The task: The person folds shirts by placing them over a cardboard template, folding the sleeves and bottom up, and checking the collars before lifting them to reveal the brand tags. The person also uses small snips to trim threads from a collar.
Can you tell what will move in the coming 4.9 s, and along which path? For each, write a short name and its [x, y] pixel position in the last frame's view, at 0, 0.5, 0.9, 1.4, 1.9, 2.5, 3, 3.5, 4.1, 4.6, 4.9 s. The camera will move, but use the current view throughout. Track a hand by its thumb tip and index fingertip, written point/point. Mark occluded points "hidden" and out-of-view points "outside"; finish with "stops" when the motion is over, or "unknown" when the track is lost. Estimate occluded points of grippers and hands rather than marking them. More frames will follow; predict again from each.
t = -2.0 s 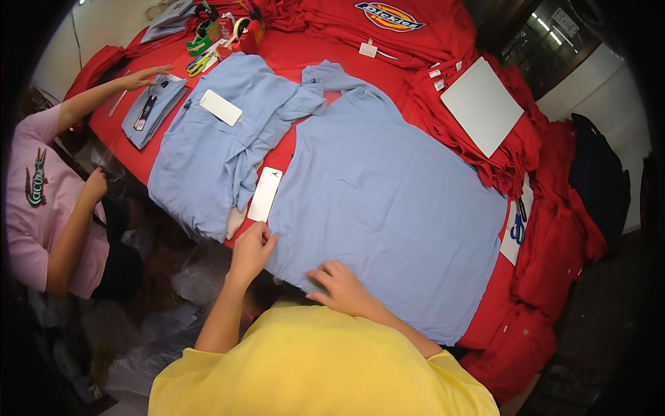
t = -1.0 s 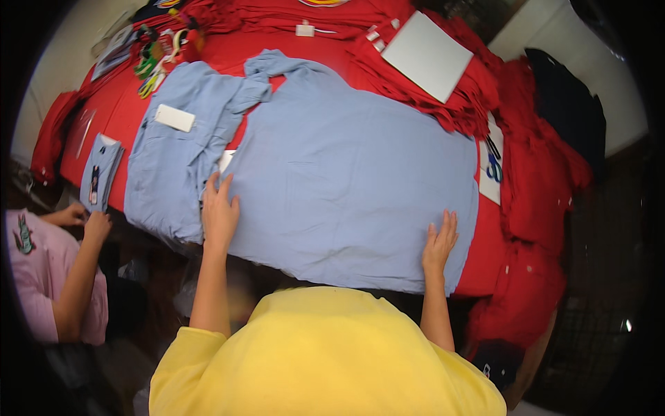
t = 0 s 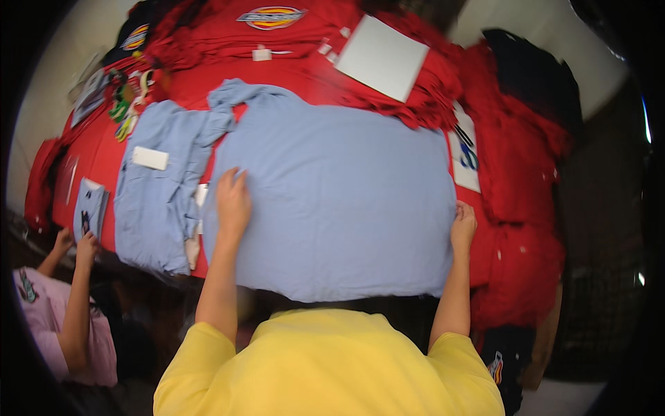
light blue shirt: [332, 198] [327, 199] [317, 191] [304, 189] [317, 246] [346, 172] [346, 172] [346, 172] [331, 190] [317, 191] [335, 192]
cardboard folding sheet: [381, 57] [381, 57] [380, 59] [381, 60] [291, 168] [261, 188] [263, 189] [264, 188] [246, 188] [231, 188] [222, 189]
left hand: [243, 187]/[244, 172] [236, 159]/[231, 146] [223, 149]/[219, 146] [220, 152]/[221, 142] [207, 217]/[201, 207] [251, 212]/[245, 194] [268, 207]/[248, 184] [271, 208]/[244, 179] unknown
right hand: [458, 208]/[458, 204] [452, 182]/[459, 178] [364, 88]/[368, 68] [373, 85]/[374, 73] [352, 160]/[361, 142] [316, 181]/[322, 155] [307, 187]/[311, 158] [307, 191]/[311, 164] [279, 98]/[285, 91] [245, 178]/[241, 162] [270, 178]/[260, 168]

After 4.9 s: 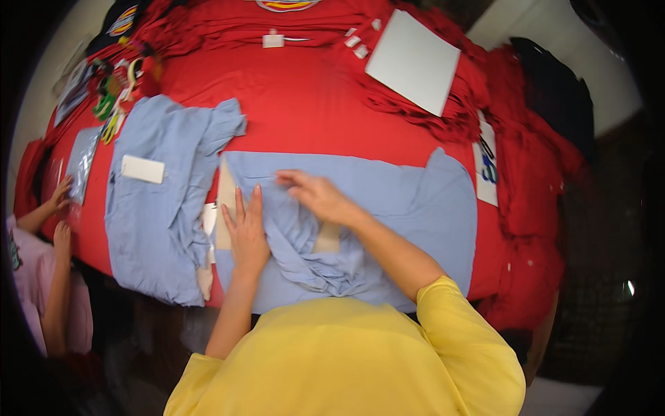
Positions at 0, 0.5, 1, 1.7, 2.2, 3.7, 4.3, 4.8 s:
light blue shirt: [369, 213] [371, 225] [366, 233] [355, 241] [355, 232] [362, 211] [367, 211] [361, 212]
cardboard folding sheet: [234, 203] [224, 179] stops
left hand: [258, 225]/[258, 190] [270, 228]/[270, 223] [268, 240]/[280, 219] [274, 239]/[271, 225] [270, 226]/[276, 180] [250, 191]/[244, 185] [242, 183]/[233, 190] [244, 182]/[234, 189]
right hand: [293, 192]/[279, 178] [471, 203]/[475, 198] [456, 198]/[464, 187] [344, 295]/[337, 281] [392, 186]/[397, 171] [459, 260]/[460, 261] [479, 190]/[484, 190] [455, 216]/[462, 206]

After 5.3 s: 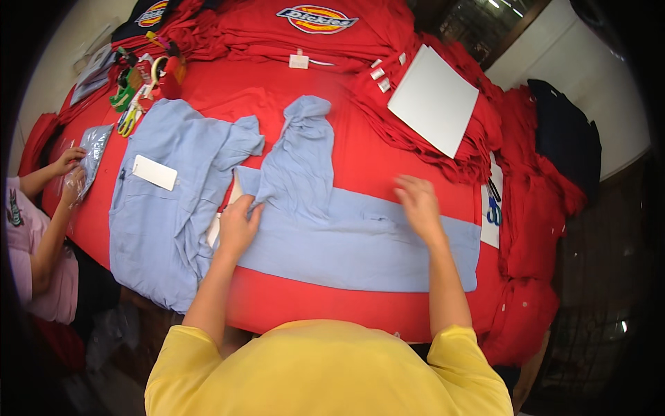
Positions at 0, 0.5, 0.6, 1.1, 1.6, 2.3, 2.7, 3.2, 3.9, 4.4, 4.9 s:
light blue shirt: [343, 237] [331, 227] [324, 231] [326, 238] [342, 237] [356, 235] [353, 229] [326, 231] stops
left hand: [260, 207]/[254, 202] [257, 225]/[258, 199] [258, 225]/[258, 198] [245, 224]/[253, 218] [262, 228]/[265, 226] [357, 224]/[358, 216] [391, 270]/[399, 240] [364, 245]/[367, 231] [380, 225]/[382, 214] [383, 250]/[394, 230] [368, 283]/[374, 274]
right hand: [403, 192]/[402, 180] [316, 113]/[310, 104] [316, 109]/[312, 104] [408, 269]/[398, 265] [424, 261]/[420, 248] [463, 256]/[473, 256] [463, 262]/[476, 263] [380, 262]/[389, 247] [437, 266]/[435, 258] [434, 263]/[438, 263] [425, 276]/[429, 269]

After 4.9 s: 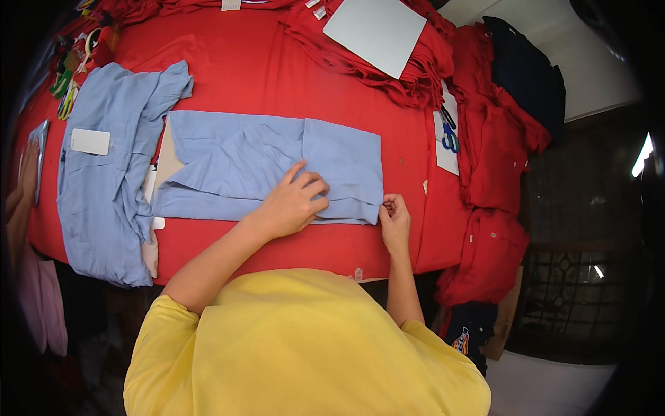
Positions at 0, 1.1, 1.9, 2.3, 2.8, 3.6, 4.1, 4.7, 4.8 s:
light blue shirt: [270, 168] [253, 165] [213, 163] [261, 167] [269, 164] [276, 195] [267, 172] [268, 166] [269, 166]
cardboard folding sheet: [167, 159] [167, 159] [157, 136] [214, 200] [272, 228] [261, 259] [265, 231] [262, 227] [263, 226]
left hand: [316, 217]/[321, 206] [324, 192]/[311, 169] [172, 155]/[165, 154] [225, 214]/[217, 212] [263, 240]/[256, 195] [280, 139]/[265, 134] [257, 129]/[261, 103] [224, 206]/[213, 199] [229, 208]/[220, 204]
right hand: [379, 206]/[383, 199] [374, 190]/[368, 165] [262, 191]/[273, 170] [323, 128]/[315, 113] [291, 130]/[289, 115] [287, 137]/[291, 134] [279, 131]/[282, 111] [323, 211]/[324, 197] [319, 210]/[321, 198]

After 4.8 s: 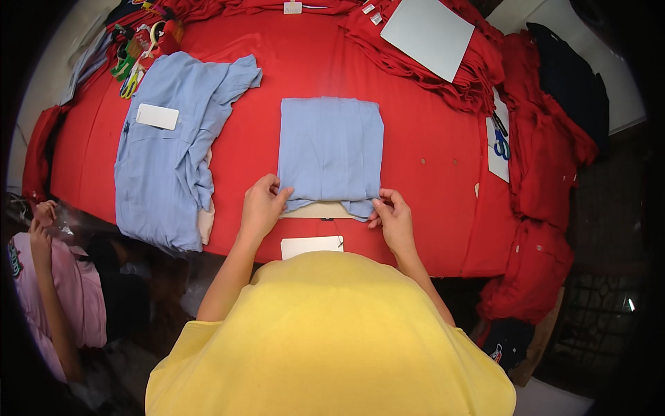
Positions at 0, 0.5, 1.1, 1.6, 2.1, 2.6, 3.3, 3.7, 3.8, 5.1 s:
light blue shirt: [330, 155] [330, 157] [327, 158] [327, 160] [325, 173] [336, 179] [327, 175] [330, 178] [328, 177] [100, 173]
cardboard folding sheet: [320, 210] [317, 211] [321, 216] [320, 218] [327, 220] [337, 105] [318, 114] [323, 116] [322, 115] [100, 137]
left hand: [290, 189]/[281, 186] [285, 194]/[277, 204] [288, 197]/[272, 209] [285, 202]/[268, 199] [276, 202]/[282, 191] [282, 107]/[282, 107] [283, 120]/[279, 113] [283, 121]/[279, 114] [283, 120]/[279, 114] [93, 144]/[95, 138]
right hand: [375, 200]/[377, 190] [367, 199]/[372, 203] [365, 201]/[373, 205] [362, 208]/[386, 199] [390, 197]/[397, 186] [393, 110]/[387, 111] [320, 178]/[329, 153] [355, 154]/[358, 142] [367, 128]/[372, 118] [123, 140]/[120, 142]

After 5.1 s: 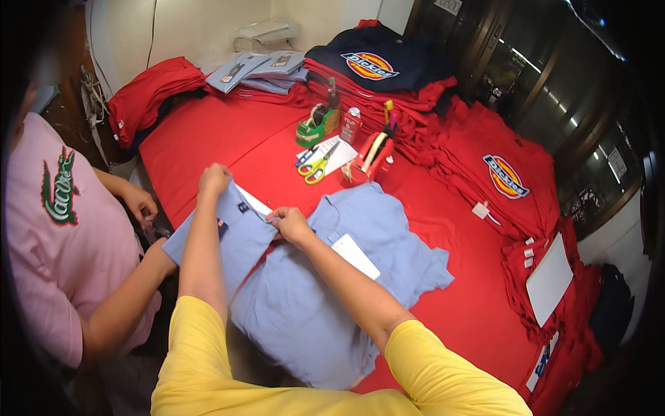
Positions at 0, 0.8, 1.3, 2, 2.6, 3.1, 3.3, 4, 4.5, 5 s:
light blue shirt: [231, 237] [215, 212] stops
cardboard folding sheet: [253, 201] [242, 178] [242, 178] hidden hidden hidden hidden hidden hidden hidden
light blue shirt: [332, 281] [333, 284] [454, 337] [567, 347] [532, 410] [449, 373] [445, 363] [456, 363] [454, 354] [468, 349]
left hand: [225, 179]/[230, 175] [289, 252]/[277, 234] [358, 312]/[356, 301] [637, 270]/[638, 261] [530, 242]/[534, 238] [361, 350]/[345, 345] [362, 380]/[356, 372] [390, 359]/[396, 338] [477, 309]/[485, 299] [463, 265]/[465, 249]
right hand: [272, 221]/[267, 219] [348, 192]/[347, 185] [579, 220]/[577, 218] unknown

